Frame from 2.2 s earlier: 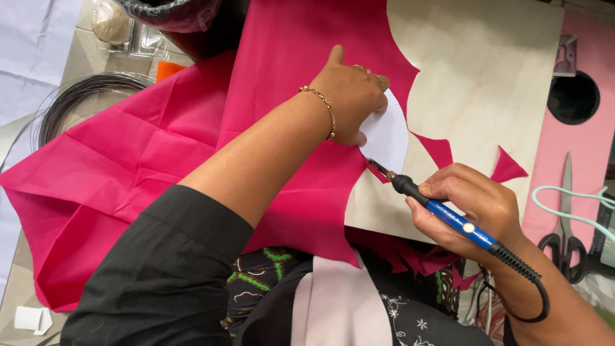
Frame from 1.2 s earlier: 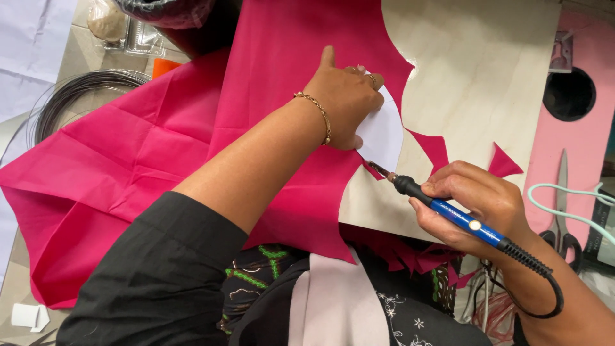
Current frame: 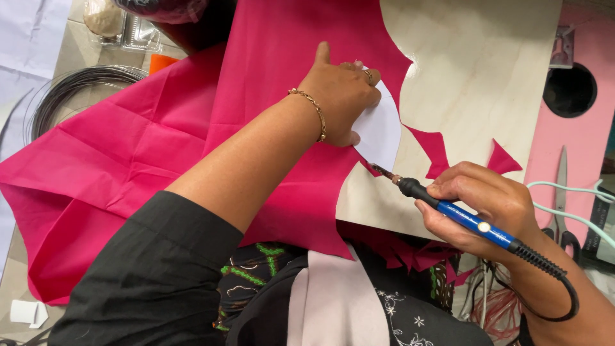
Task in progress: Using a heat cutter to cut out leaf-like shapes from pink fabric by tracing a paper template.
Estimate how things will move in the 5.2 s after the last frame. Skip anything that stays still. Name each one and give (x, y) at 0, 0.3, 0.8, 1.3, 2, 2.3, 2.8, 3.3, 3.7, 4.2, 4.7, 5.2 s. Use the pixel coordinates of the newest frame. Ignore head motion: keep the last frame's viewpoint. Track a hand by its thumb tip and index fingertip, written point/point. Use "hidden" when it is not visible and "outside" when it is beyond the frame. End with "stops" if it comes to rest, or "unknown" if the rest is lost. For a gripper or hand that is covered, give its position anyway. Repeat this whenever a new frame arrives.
blue-handled heat cutter: (452, 211) (455, 214) (460, 217) (465, 222) (470, 226) (472, 228) (483, 231) (465, 154) (419, 139) (414, 135) (414, 136) (480, 61)
left hand: (353, 142)/(365, 104) (353, 141)/(365, 105) (352, 141)/(365, 105) (352, 141)/(364, 106) (351, 141)/(366, 104) (352, 141)/(365, 105) (351, 140)/(363, 106) (347, 138)/(355, 116) (350, 138)/(358, 111) (325, 171)/(323, 136) (365, 163)/(363, 117) (395, 155)/(367, 109)
right hand: (416, 201)/(436, 197) (418, 205)/(438, 198) (422, 207)/(444, 202) (427, 212)/(447, 208) (431, 217)/(449, 211) (432, 219)/(452, 212) (440, 222)/(462, 215) (414, 148)/(451, 136) (373, 144)/(412, 122) (369, 139)/(408, 122) (372, 140)/(405, 123) (441, 44)/(453, 42)

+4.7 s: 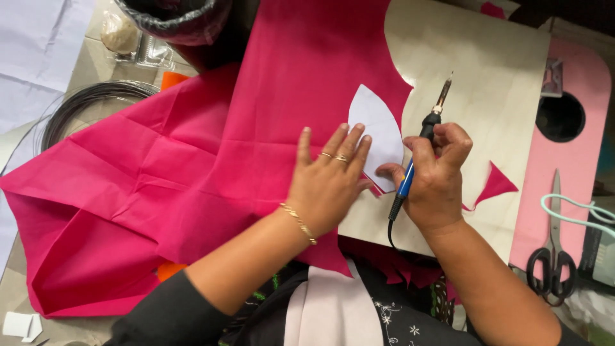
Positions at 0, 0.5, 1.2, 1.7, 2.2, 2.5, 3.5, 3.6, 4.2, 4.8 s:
blue-handled heat cutter: (417, 158) (478, 94) (412, 52) (403, 53) (401, 54) (401, 52) (406, 42) (407, 41) (410, 35) (414, 28)
left hand: (370, 182)/(369, 138) (398, 175)/(372, 131) (418, 171)/(375, 133) (419, 176)/(375, 139) (419, 176)/(375, 137) (419, 175)/(377, 136) (420, 168)/(375, 125) (419, 167)/(375, 127) (418, 164)/(374, 130) (420, 163)/(377, 120)
right hand: (377, 161)/(409, 145) (443, 77)/(454, 76) (377, 72)/(382, 75) (367, 76)/(374, 79) (367, 74)/(372, 79) (370, 71)/(373, 75) (380, 61)/(379, 63) (381, 60)/(381, 62) (386, 54)/(383, 56) (393, 49)/(387, 52)

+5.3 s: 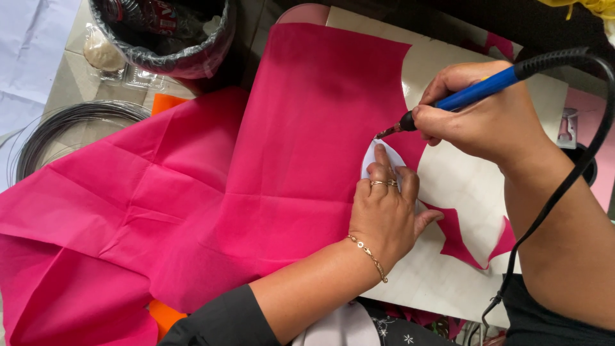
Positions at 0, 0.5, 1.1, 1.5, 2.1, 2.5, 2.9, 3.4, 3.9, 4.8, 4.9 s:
blue-handled heat cutter: (458, 100) (460, 96) (462, 93) (464, 93) (468, 97) (474, 102) (561, 203) (587, 225) (568, 179) (562, 169) (562, 169)
white leaf-shaped paper template: (394, 163) (394, 163) (394, 163) (394, 163) (394, 163) (394, 163) (394, 163) (394, 163) (394, 163) (388, 185) (389, 187)
left hand: (440, 216)/(398, 170) (442, 215)/(400, 167) (441, 213)/(399, 165) (440, 213)/(397, 165) (439, 213)/(394, 165) (440, 211)/(392, 161) (429, 203)/(389, 152) (406, 196)/(389, 152) (402, 199)/(387, 159) (340, 187)/(342, 147) (351, 175)/(356, 137)
right hand: (431, 117)/(425, 123) (432, 113)/(425, 117) (433, 110)/(425, 113) (435, 111)/(427, 113) (439, 113)/(433, 116) (445, 120)/(441, 123) (545, 164)/(565, 166) outside/(597, 202) (597, 166)/(571, 159) (372, 245)/(370, 196) (372, 248)/(369, 199)

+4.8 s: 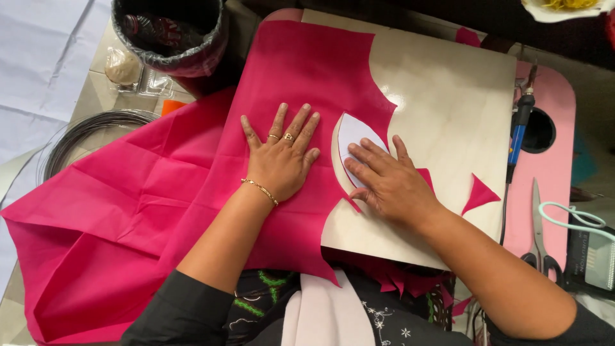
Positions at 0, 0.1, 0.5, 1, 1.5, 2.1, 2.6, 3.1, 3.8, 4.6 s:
white leaf-shaped paper template: (360, 149) (360, 149) (363, 145) (365, 143) (387, 115) (404, 107) stops
large pink fabric sheet: (227, 165) (227, 165) (226, 158) (235, 158) (235, 158) (235, 158) (235, 158) (234, 155) stops
left hand: (317, 150)/(317, 117) (324, 138)/(327, 107) (345, 104)/(356, 91) (355, 132)/(354, 97) (345, 162)/(343, 126) (345, 163)/(342, 123) (351, 170)/(359, 135) (345, 170)/(358, 139) (363, 170)/(359, 127) (360, 169)/(358, 125)
right hand: (348, 199)/(344, 158) (348, 201)/(343, 160) (347, 196)/(344, 161) (348, 189)/(345, 162) (387, 146)/(404, 111) (410, 128)/(438, 94) (384, 118)/(418, 97) (377, 121)/(412, 92) (364, 120)/(391, 86) (364, 122)/(389, 85)

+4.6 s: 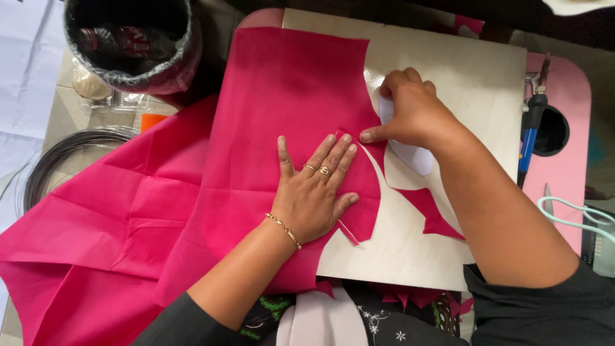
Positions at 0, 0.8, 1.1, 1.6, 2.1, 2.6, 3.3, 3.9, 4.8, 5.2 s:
blue-handled heat cutter: (530, 133) (530, 133) (530, 133) (530, 133) (530, 133) (533, 129) (552, 169) (470, 194) (444, 191) (433, 182)
left hand: (358, 195)/(354, 146) (359, 202)/(348, 146) (357, 201)/(348, 146) (355, 205)/(349, 148) (350, 205)/(348, 152) (347, 164)/(344, 151) (342, 174)/(337, 134) (347, 182)/(342, 156) (342, 198)/(346, 151) (343, 198)/(347, 156)
right hand: (360, 140)/(386, 96) (352, 136)/(382, 96) (352, 133)/(380, 95) (352, 134)/(379, 95) (351, 139)/(377, 97) (514, 127)/(544, 129) (556, 157)/(551, 147) (460, 214)/(459, 179) (431, 184)/(426, 172) (420, 177)/(416, 165)

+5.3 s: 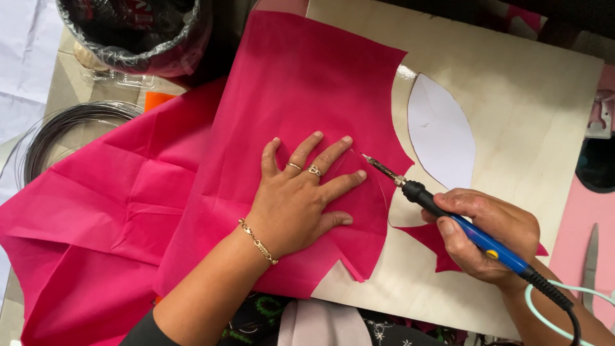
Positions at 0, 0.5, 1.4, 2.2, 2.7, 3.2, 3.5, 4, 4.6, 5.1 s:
blue-handled heat cutter: (459, 224) (452, 219) (453, 218) (458, 221) (462, 224) (465, 228) (467, 230) (470, 234) (483, 249) outside
left hand: (351, 221)/(361, 175) (350, 222)/(360, 175) (350, 222)/(359, 176) (350, 221)/(360, 175) (350, 221)/(359, 175) (351, 222)/(359, 176) (351, 222)/(360, 176) (349, 221)/(360, 175) (351, 220)/(358, 177) (354, 242)/(365, 202)
right hand: (443, 215)/(441, 199) (436, 211)/(432, 194) (437, 209)/(433, 193) (443, 211)/(438, 196) (444, 215)/(441, 199) (448, 220)/(445, 204) (448, 223)/(447, 207) (452, 224)/(448, 208) (460, 238)/(459, 220) outside/(614, 185)

